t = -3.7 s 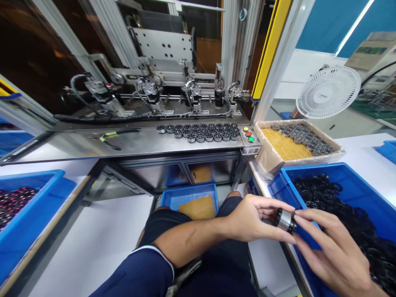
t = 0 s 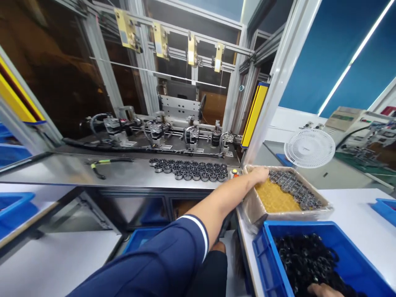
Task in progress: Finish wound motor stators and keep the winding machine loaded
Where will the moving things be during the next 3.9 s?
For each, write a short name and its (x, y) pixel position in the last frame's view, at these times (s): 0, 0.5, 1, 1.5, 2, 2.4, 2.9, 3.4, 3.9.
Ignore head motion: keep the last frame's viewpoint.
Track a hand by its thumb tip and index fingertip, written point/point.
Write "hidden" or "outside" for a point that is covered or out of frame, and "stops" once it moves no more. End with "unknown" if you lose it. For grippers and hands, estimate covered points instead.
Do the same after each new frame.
silver stator core: hidden hidden (239, 267) outside outside outside (246, 286) (240, 274) (249, 296)
black plastic end cap: hidden hidden (263, 289) outside outside outside (239, 285) (234, 272) (243, 291)
left hand: (271, 180)/(269, 174) (275, 180)/(271, 179) outside/(254, 261) outside outside outside outside/(262, 285) outside/(256, 265) outside/(268, 280)

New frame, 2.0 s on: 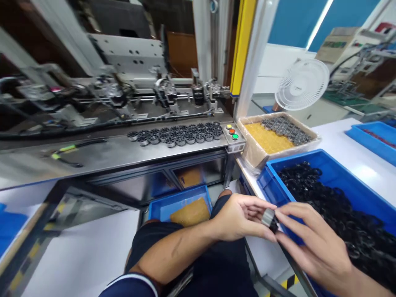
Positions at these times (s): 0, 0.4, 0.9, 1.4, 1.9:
silver stator core: (268, 218) (277, 216) (266, 206) (261, 199) (272, 210)
black plastic end cap: (275, 223) (279, 221) (260, 207) (256, 200) (266, 209)
left hand: (275, 256)/(277, 211) (281, 230)/(291, 209) (284, 224)/(278, 202) (272, 216)/(273, 191) (285, 245)/(284, 197)
right hand: (282, 229)/(274, 220) (278, 221)/(278, 196) (308, 189)/(312, 193) (317, 181)/(321, 190) (282, 223)/(278, 220)

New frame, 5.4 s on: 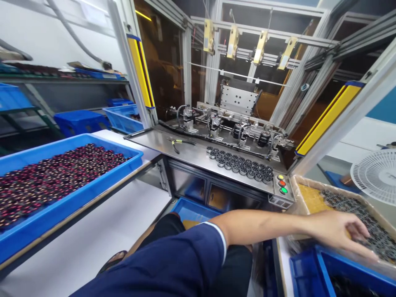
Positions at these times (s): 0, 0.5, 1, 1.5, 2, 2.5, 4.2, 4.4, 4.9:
silver stator core: hidden (289, 277) outside outside outside outside outside outside outside
left hand: (370, 262)/(365, 243) outside/(301, 274) outside outside outside outside outside outside outside

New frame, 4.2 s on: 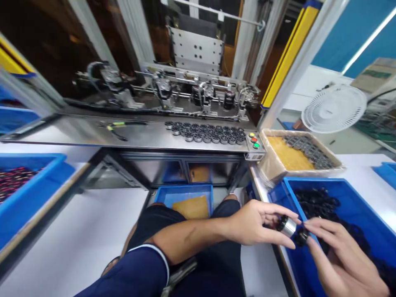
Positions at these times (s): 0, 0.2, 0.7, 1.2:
silver stator core: (289, 227) (294, 237) (289, 233) (288, 236)
black plastic end cap: (282, 224) (287, 233) (283, 230) (282, 233)
left hand: (298, 267)/(302, 220) (304, 283)/(306, 229) (298, 279)/(301, 228) (298, 276)/(301, 229)
right hand: (311, 239)/(307, 232) (309, 242)/(304, 233) (304, 244)/(298, 233) (299, 247)/(296, 232)

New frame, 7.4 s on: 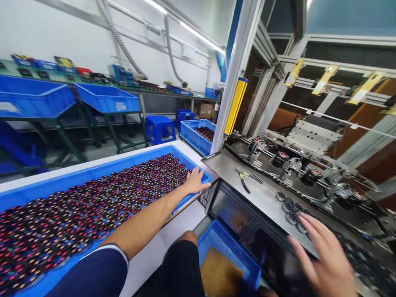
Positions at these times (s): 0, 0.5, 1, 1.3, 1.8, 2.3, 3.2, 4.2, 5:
green and black handled cutting pliers: (244, 177) (244, 177) (247, 177) (252, 164) (250, 135) (249, 139) (271, 124) (279, 154) (320, 167)
left hand: (210, 183)/(204, 170) (206, 184)/(205, 171) (224, 175)/(225, 164) (255, 184)/(253, 184) (254, 188)/(251, 185) (250, 194)/(247, 192) (252, 188)/(249, 186) stops
right hand: (275, 219)/(280, 203) (241, 184)/(249, 174) (248, 179)/(248, 177) (251, 161)/(247, 165) (251, 130)/(246, 133) (251, 134)/(247, 137) (274, 119)/(266, 125) (279, 150)/(274, 152) (321, 166)/(314, 172)

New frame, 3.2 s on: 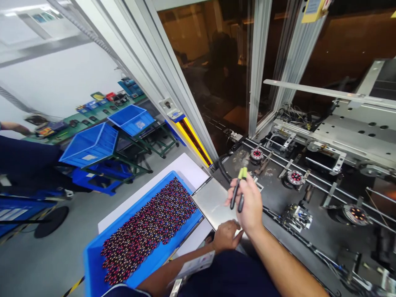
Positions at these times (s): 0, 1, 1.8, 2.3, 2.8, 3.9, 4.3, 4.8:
green and black handled cutting pliers: (241, 179) (280, 190) (348, 243) (350, 238) outside (278, 262) (248, 248) (248, 236)
left hand: (242, 232)/(241, 226) (243, 234)/(239, 231) (241, 232)/(239, 233) (241, 232)/(239, 233) (242, 233)/(240, 233) (243, 234)/(239, 234) (243, 233)/(243, 259) (242, 243)/(242, 236)
right hand: (239, 178)/(237, 176) (281, 184)/(274, 183) (351, 245)/(339, 239) (353, 240)/(338, 228) outside unknown

